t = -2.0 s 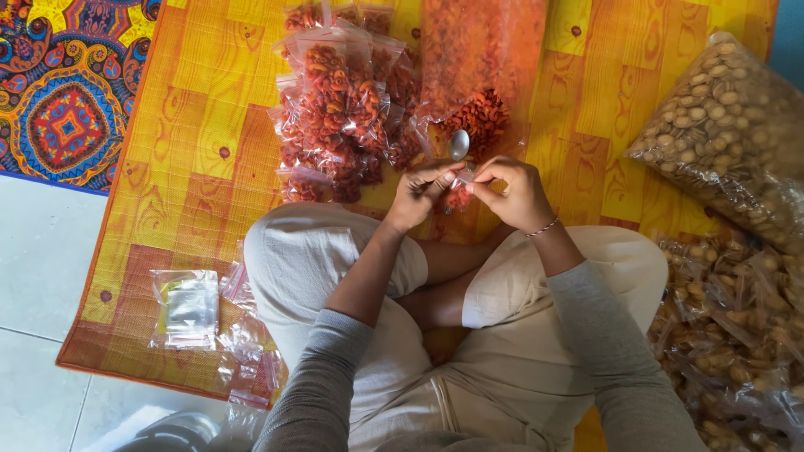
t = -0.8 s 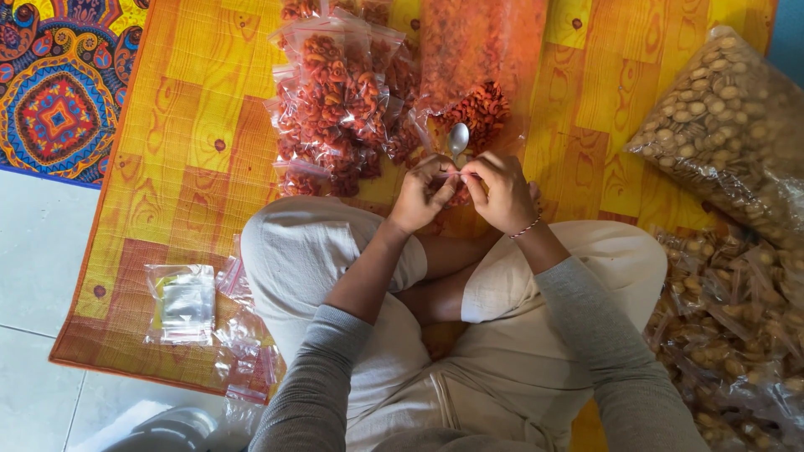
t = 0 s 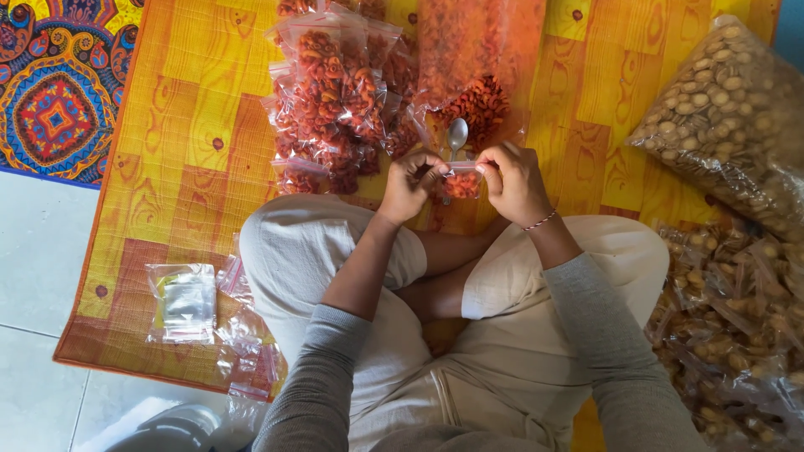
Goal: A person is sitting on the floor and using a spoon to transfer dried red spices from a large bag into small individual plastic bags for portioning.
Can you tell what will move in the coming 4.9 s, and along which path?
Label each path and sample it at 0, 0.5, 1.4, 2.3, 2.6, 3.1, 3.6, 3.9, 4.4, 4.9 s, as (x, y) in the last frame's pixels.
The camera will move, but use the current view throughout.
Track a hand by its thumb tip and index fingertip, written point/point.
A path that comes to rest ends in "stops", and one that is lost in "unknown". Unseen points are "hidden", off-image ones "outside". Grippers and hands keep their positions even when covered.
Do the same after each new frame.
small zip bag filled with red spices: (462, 180) (441, 201) (457, 181) (456, 180) (463, 187) (457, 172) (456, 176) (436, 169) (314, 159) (299, 153)
left hand: (449, 167)/(447, 172) (454, 165)/(468, 162) (457, 168)/(459, 170) (435, 153)/(440, 157) (466, 183)/(460, 158) (467, 184)/(458, 159) (452, 178)/(451, 174) (433, 167)/(430, 164) (312, 162)/(308, 154) (254, 169)/(249, 166)
right hand: (478, 161)/(479, 165) (456, 181)/(448, 160) (463, 169)/(463, 169) (461, 179)/(464, 168) (474, 167)/(472, 160) (460, 176)/(462, 168) (451, 182)/(456, 168) (432, 172)/(440, 159) (313, 163)/(324, 149) (381, 170)/(380, 160)

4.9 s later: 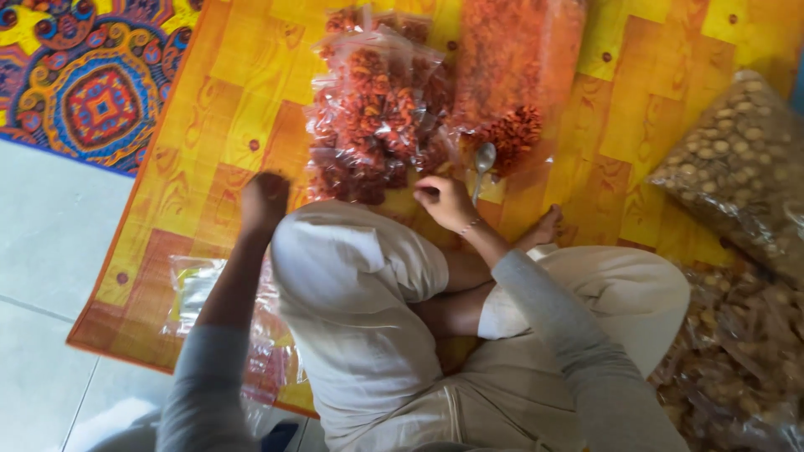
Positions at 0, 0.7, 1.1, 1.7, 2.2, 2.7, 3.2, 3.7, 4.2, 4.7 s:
small empty clear zip bag: hidden (255, 274) (253, 260) (454, 190) (459, 206) (473, 194) (477, 211) stops
left hand: (290, 182)/(284, 179) (266, 315)/(278, 290) (246, 272)/(249, 265) (449, 187)/(458, 181) (469, 180)/(468, 169) (469, 185)/(469, 187) (483, 197)/(483, 202) (477, 198)/(478, 201) (479, 201)/(474, 196) (477, 207)/(466, 187)
right hand: (415, 194)/(414, 184) (466, 197)/(466, 190) (476, 191)/(473, 184) (457, 204)/(466, 174) (464, 212)/(471, 203) (499, 197)/(502, 190) (489, 199)/(500, 186) (481, 210)/(492, 195) (477, 214)/(487, 191) (487, 210)/(489, 195)

